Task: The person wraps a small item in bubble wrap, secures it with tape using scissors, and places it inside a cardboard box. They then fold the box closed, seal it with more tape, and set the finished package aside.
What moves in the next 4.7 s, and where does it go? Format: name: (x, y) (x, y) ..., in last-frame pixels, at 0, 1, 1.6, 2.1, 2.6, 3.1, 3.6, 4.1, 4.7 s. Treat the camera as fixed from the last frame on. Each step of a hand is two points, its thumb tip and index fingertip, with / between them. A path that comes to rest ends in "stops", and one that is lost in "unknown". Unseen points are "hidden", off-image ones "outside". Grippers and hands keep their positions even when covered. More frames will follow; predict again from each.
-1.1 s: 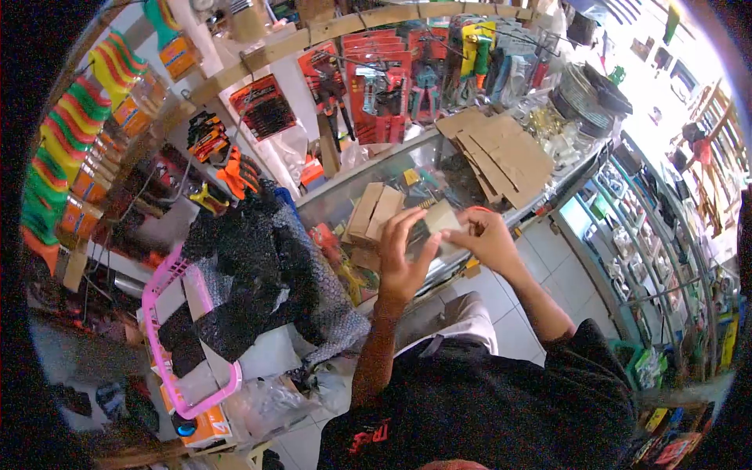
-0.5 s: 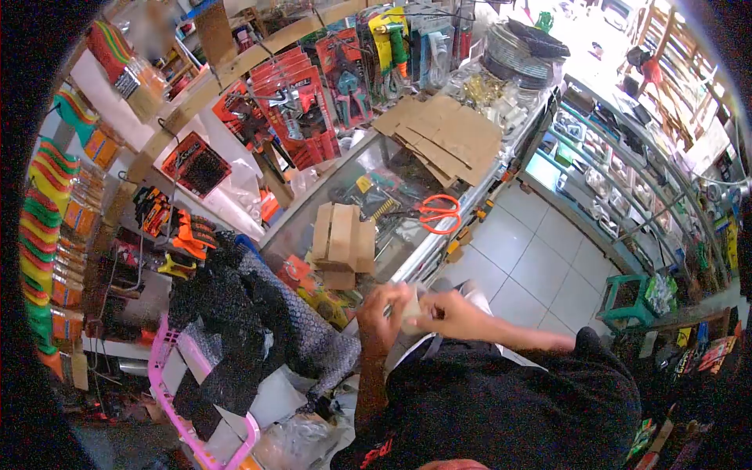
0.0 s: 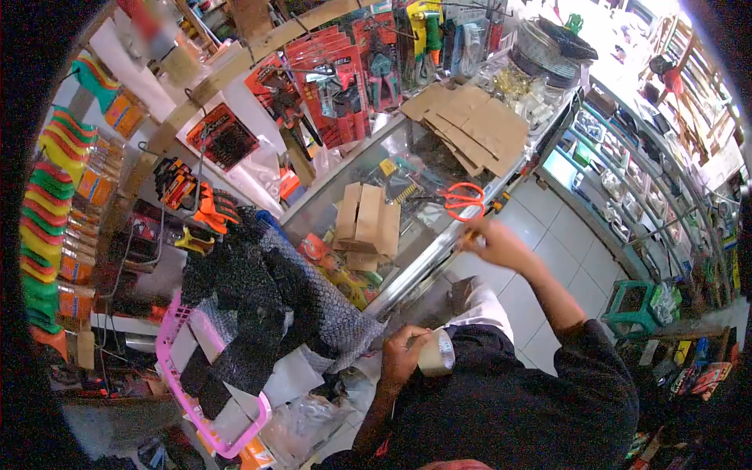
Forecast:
roll of clear packing tape: (436, 354) (437, 368) (441, 366) (455, 363) (457, 364) (451, 357) (455, 341) (432, 316) (429, 222)
orange-handled scissors: (447, 200) (455, 227) (470, 343) (478, 338) (480, 337) (496, 299) (453, 205) (439, 195) (439, 195)
left hand: (428, 336)/(426, 334) (433, 350)/(428, 349) (430, 346)/(430, 346) (445, 343)/(443, 339) (449, 343)/(447, 342) (444, 334)/(441, 334) (466, 357)/(428, 306) (456, 324)/(379, 291) (363, 334)/(365, 267)
right hand: (466, 245)/(462, 235) (464, 237)/(462, 217) (490, 363)/(482, 328) (494, 355)/(486, 325) (496, 356)/(486, 327) (516, 322)/(502, 287) (454, 211)/(459, 197) (437, 248)/(432, 226) (449, 238)/(437, 229)

